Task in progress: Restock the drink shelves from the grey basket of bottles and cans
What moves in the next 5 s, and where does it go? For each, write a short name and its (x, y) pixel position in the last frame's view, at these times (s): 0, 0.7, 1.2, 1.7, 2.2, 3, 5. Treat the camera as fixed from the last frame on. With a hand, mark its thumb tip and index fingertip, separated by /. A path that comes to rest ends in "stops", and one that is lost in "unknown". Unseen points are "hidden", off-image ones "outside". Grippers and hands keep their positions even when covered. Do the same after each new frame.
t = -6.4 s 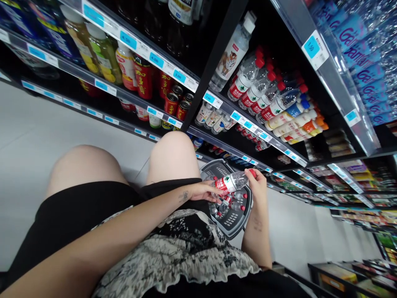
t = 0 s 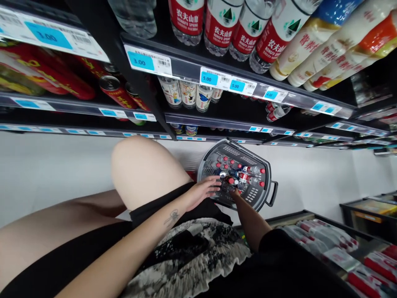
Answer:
white-capped clear bottle with white illustrated label: hidden hidden hidden hidden (229, 190) (218, 180) (229, 161)
left hand: (217, 180)/(220, 178) (221, 178)/(224, 177) (222, 181)/(224, 178) (209, 182)/(210, 179) (198, 172)/(213, 172) (211, 220)/(217, 207) (210, 188)/(211, 176)

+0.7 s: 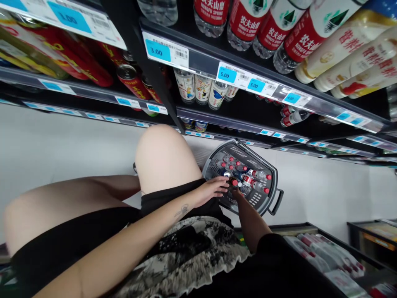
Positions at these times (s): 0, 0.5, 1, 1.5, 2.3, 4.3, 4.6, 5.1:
white-capped clear bottle with white illustrated label: hidden hidden hidden (235, 198) (224, 185) (237, 165) (243, 116) (237, 106)
left hand: (226, 181)/(229, 180) (227, 185)/(229, 182) (214, 184)/(215, 180) (204, 173)/(219, 174) (212, 227)/(220, 212) (214, 191)/(216, 178) (210, 189)/(214, 183) (209, 185)/(215, 182)

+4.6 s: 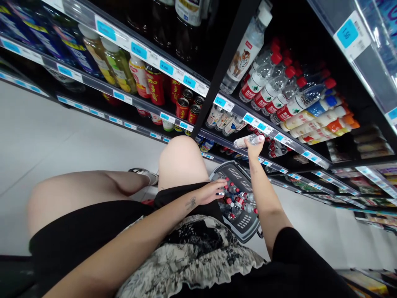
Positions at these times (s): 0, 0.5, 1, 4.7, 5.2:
white-capped clear bottle with white illustrated label: (248, 142) (243, 135) (240, 130) stops

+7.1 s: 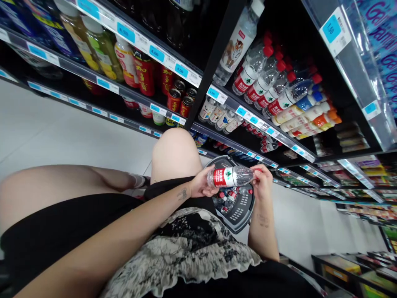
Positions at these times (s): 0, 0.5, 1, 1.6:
left hand: (216, 166)/(221, 185) (218, 180)/(224, 188) (221, 191)/(225, 188) (222, 192)/(227, 185)
right hand: (254, 171)/(253, 170) (243, 160)/(244, 159) (244, 161)/(243, 160) (243, 161)/(244, 163)

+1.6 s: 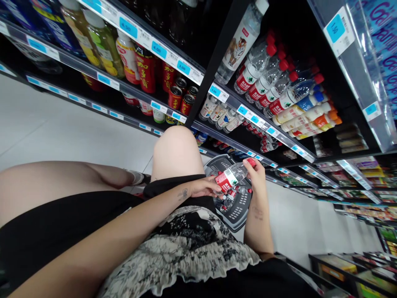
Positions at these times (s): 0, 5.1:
left hand: (222, 191)/(227, 184) (223, 175)/(224, 176)
right hand: (244, 160)/(245, 162) (212, 196)/(213, 200)

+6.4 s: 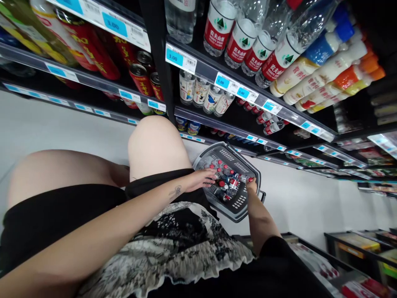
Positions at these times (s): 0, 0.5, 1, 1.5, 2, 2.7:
red-capped water bottle with red and white label: (246, 179) (248, 186) (226, 188) (201, 186) (194, 186) (196, 184)
left hand: (216, 173)/(217, 172) (214, 173)/(217, 173) (209, 172)/(217, 178) (194, 188)/(205, 196) (190, 206)/(204, 197) (200, 213)/(210, 200)
right hand: (248, 180)/(251, 179) (251, 186)/(254, 188) (257, 185)/(259, 189) (231, 161)/(230, 158) (213, 164)/(217, 162) (201, 177)/(207, 171)

